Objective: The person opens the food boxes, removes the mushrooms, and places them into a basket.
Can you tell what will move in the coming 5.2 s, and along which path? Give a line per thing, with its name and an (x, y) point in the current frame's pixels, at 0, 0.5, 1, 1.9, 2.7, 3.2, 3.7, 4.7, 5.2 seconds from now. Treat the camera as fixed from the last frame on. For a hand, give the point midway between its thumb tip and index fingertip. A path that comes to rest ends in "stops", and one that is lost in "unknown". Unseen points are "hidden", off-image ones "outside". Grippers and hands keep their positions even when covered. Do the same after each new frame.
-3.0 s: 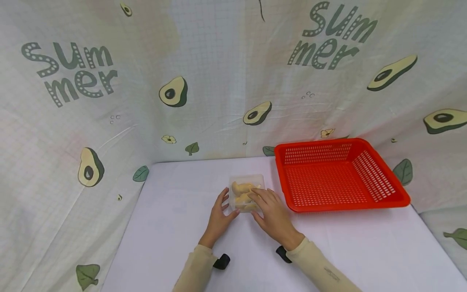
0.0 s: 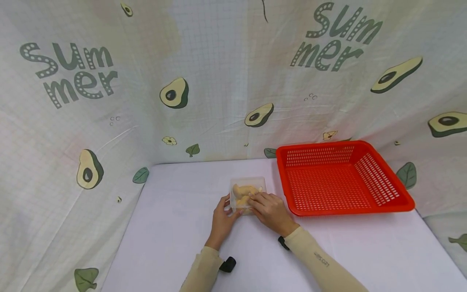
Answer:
right hand: (250, 207) (248, 203) (250, 201) (255, 180) (255, 169) (254, 169) (256, 177) (253, 199) (256, 204)

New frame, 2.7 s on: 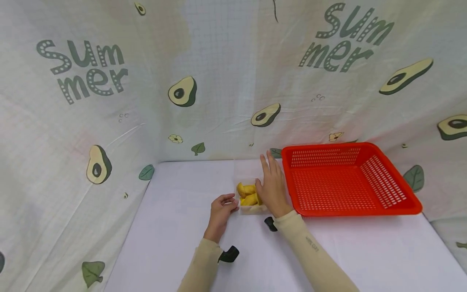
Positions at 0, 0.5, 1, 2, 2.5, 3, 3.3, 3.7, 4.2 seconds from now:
thick tan mushroom: (250, 200) (250, 200) (250, 200) (250, 199) (249, 197) (251, 194) (251, 192) (257, 188) (293, 178)
right hand: (261, 168) (260, 169) (262, 176) (259, 198) (261, 203) (260, 205) (260, 206) (272, 203) (306, 194)

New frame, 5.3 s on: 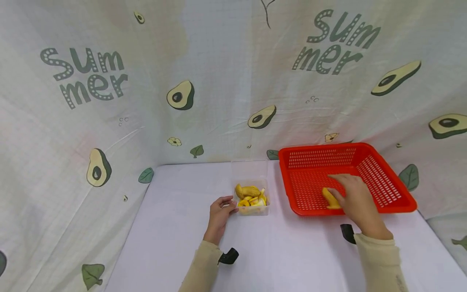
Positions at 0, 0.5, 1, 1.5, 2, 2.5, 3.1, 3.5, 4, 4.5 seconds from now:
thick tan mushroom: (246, 191) (246, 191) (246, 191) (242, 191) (241, 190) (241, 190) (243, 190) (247, 189) (259, 187) (292, 180)
right hand: (332, 187) (282, 198) (255, 197) (243, 195) (241, 195) (241, 195) (247, 194) (250, 194) (261, 194) (294, 185)

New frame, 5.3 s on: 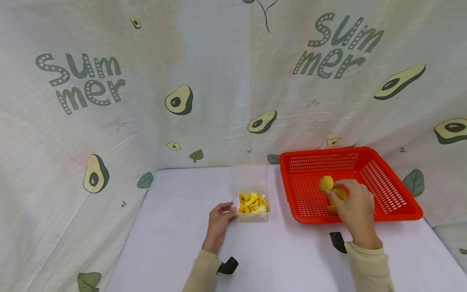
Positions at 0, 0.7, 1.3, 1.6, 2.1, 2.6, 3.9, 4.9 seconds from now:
thick tan mushroom: (332, 188) (309, 210) stops
small yellow mushroom with pale cap: (259, 200) (259, 200) (259, 200) (259, 200) (253, 198) (252, 197) (257, 195) (295, 191)
right hand: (336, 191) (298, 199) (260, 207) (255, 204) (257, 199) (255, 201) (264, 198) (306, 196)

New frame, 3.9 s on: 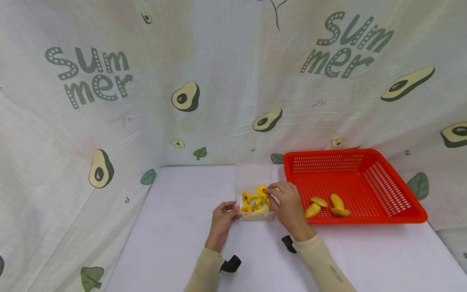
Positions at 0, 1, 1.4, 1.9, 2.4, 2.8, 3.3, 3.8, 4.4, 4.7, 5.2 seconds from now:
small yellow mushroom with pale cap: (261, 194) (300, 191) (317, 192) (322, 193) (314, 194) (305, 204) stops
right hand: (268, 197) (311, 196) (329, 197) (334, 197) (324, 195) (308, 196) (271, 204) (254, 208) (249, 210) stops

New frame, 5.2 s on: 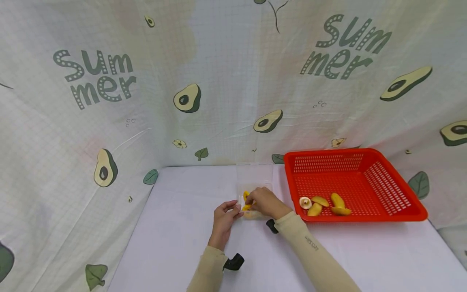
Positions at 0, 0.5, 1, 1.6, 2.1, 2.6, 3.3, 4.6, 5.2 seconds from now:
small yellow mushroom with pale cap: (250, 204) (249, 204) (253, 197) (269, 192) (293, 190) (314, 190) (328, 211) stops
right hand: (249, 210) (250, 210) (257, 203) (276, 200) (300, 200) (323, 200) (331, 196) (258, 202) (251, 202)

